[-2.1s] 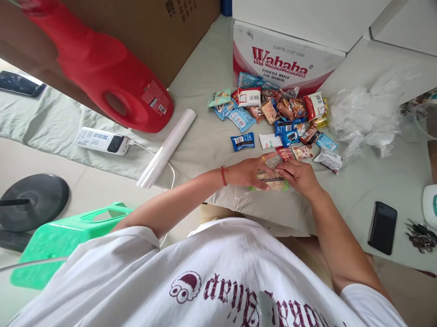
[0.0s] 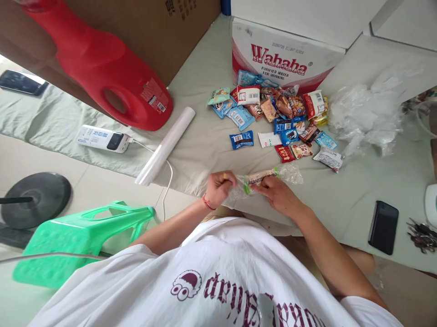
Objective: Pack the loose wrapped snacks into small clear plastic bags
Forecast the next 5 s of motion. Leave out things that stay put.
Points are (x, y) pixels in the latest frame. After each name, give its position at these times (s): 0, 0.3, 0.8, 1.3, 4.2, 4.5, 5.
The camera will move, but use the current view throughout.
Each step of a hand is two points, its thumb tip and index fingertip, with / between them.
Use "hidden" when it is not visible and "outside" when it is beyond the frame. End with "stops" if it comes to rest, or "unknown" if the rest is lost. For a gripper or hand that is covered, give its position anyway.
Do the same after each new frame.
green-edged cracker packet: (262, 177) (260, 176) (263, 172) (267, 174) (420, 139) stops
clear plastic bag: (268, 178) (268, 176) (273, 173) (273, 173) (420, 139) stops
clear plastic bag: hidden hidden hidden hidden hidden (354, 144) (300, 173)
left hand: (232, 180)/(235, 187) (241, 178)/(235, 175) (258, 178)/(259, 181) (262, 180)/(258, 172) (241, 153)/(238, 151) (238, 151)/(236, 148) (292, 176)/(285, 163)

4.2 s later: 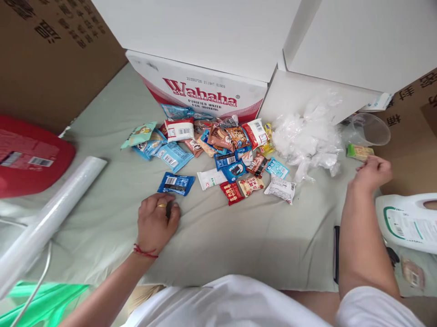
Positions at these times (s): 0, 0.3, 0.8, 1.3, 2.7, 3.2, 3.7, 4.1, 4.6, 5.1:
clear plastic bag: hidden (302, 174) (236, 236) (265, 237) (245, 246) (248, 249) (247, 255) (236, 252) (229, 257) (228, 287)
small folded plastic bag: hidden hidden (228, 230) (199, 209) (204, 203) stops
left hand: (176, 205)/(175, 200) (167, 206)/(166, 202) (221, 249)/(221, 220) (191, 223)/(184, 210) (198, 230)/(198, 236) (233, 217)/(235, 219) (200, 221)/(196, 224) (213, 223)/(209, 229) (214, 250)/(208, 232) (181, 275)/(178, 262)
right hand: (364, 162)/(357, 157) (307, 183)/(307, 180) (247, 247)/(250, 239) (283, 256)/(288, 252) (272, 256)/(275, 247) (273, 263)/(276, 252) (287, 251)/(290, 244) (244, 271)/(250, 253) (223, 255)/(227, 249) (270, 245)/(278, 243)

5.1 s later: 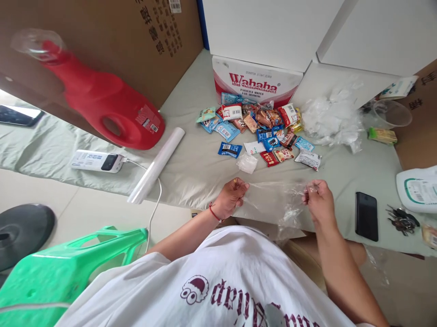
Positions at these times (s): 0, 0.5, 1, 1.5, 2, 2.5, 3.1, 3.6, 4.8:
clear plastic bag: (277, 203) (262, 192) (270, 191) (283, 191) (281, 199) (280, 203) (280, 204) (271, 195) (264, 194)
small folded plastic bag: (247, 163) (247, 163) (247, 163) (247, 163) (247, 163) (247, 163) (247, 163) (271, 158) hidden
left hand: (252, 184)/(242, 188) (220, 186)/(220, 180) (272, 221)/(272, 222) (268, 194)/(270, 191) (259, 195)/(263, 182) (253, 196)/(255, 183) (253, 212)/(251, 188) (240, 209)/(239, 193) (240, 206)/(239, 190)
right hand: (305, 181)/(310, 185) (273, 164)/(274, 165) (274, 160)/(274, 161) (274, 152)/(272, 152) (306, 186)/(311, 177) (299, 193)/(293, 185) (280, 172)/(280, 175) (270, 156)/(269, 149) (260, 164)/(264, 168)

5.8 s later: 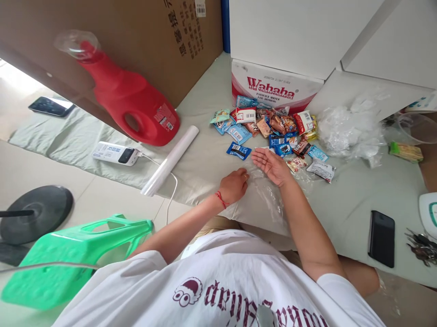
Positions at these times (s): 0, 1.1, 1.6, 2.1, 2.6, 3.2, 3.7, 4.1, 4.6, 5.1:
clear plastic bag: (270, 193) (281, 193) (278, 195) (275, 197) (266, 200) (264, 200) (263, 199) (252, 201) stops
left hand: (244, 182)/(250, 178) (243, 168)/(248, 167) (244, 166)/(244, 166) (246, 169)/(246, 168) (250, 179)/(246, 178) (242, 185)/(243, 172) (239, 185)/(234, 169) (243, 184)/(235, 167) (236, 184)/(234, 168) (236, 185)/(234, 167)
right hand: (262, 147)/(256, 151) (265, 222)/(253, 217) (265, 205)/(263, 207) (245, 199)/(246, 202) (217, 208)/(214, 206) (290, 201)/(290, 188) (288, 184)/(289, 184) (296, 168)/(296, 162) (262, 215)/(256, 214) (236, 140)/(241, 129)

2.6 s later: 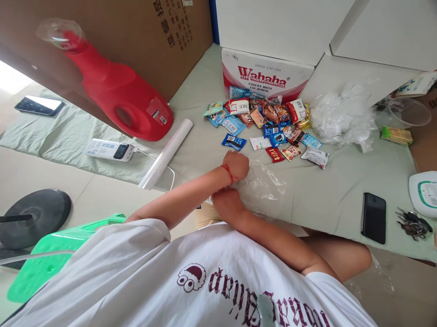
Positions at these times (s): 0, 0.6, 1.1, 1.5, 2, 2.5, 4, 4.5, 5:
clear plastic bag: (263, 186) (261, 186) (259, 185) (249, 187) stops
pale green snack packet: (214, 108) (214, 108) (214, 108) (214, 108) (214, 108) (214, 108) (238, 166) (242, 183) (243, 185)
light blue snack packet: (218, 118) (218, 118) (218, 118) (218, 118) (218, 118) (218, 118) (251, 159) (246, 175) (245, 178)
light blue barcode snack packet: (233, 125) (233, 125) (233, 125) (233, 125) (233, 125) (230, 125) (254, 135) stops
left hand: (247, 168)/(243, 168) (239, 175)/(239, 162) (236, 174)/(231, 160) (240, 173)/(231, 158) (233, 174)/(231, 158) stops
right hand: (215, 197)/(213, 196) (286, 188)/(286, 176) (284, 171)/(285, 172) (291, 154)/(291, 149) (259, 201)/(254, 201) (231, 131)/(235, 119) (251, 153)/(254, 156) (250, 183)/(250, 167) (248, 191)/(241, 169)

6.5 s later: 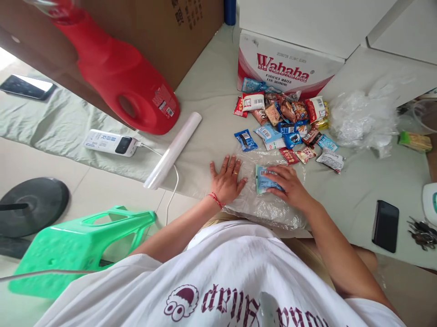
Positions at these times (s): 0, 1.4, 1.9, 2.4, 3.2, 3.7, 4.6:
clear plastic bag: (266, 193) (271, 180) (267, 174) (264, 174) (265, 178) (267, 179) (277, 184)
pale green snack packet: (262, 181) (271, 187) (268, 182) (267, 179) hidden hidden hidden
light blue snack packet: (269, 179) (272, 178) (269, 177) (270, 175) (265, 178) (262, 178) (260, 170)
left hand: (245, 178)/(241, 161) (239, 171)/(235, 176) (211, 152)/(214, 145) (265, 186)/(277, 176) (264, 187)/(273, 180) (246, 164)/(238, 164) (277, 185)/(276, 191)
right hand: (269, 190)/(263, 175) (301, 182)/(299, 186) (303, 161)/(300, 156) (270, 153)/(271, 152) (274, 182)/(264, 171) (272, 185)/(259, 174) (304, 189)/(294, 183)

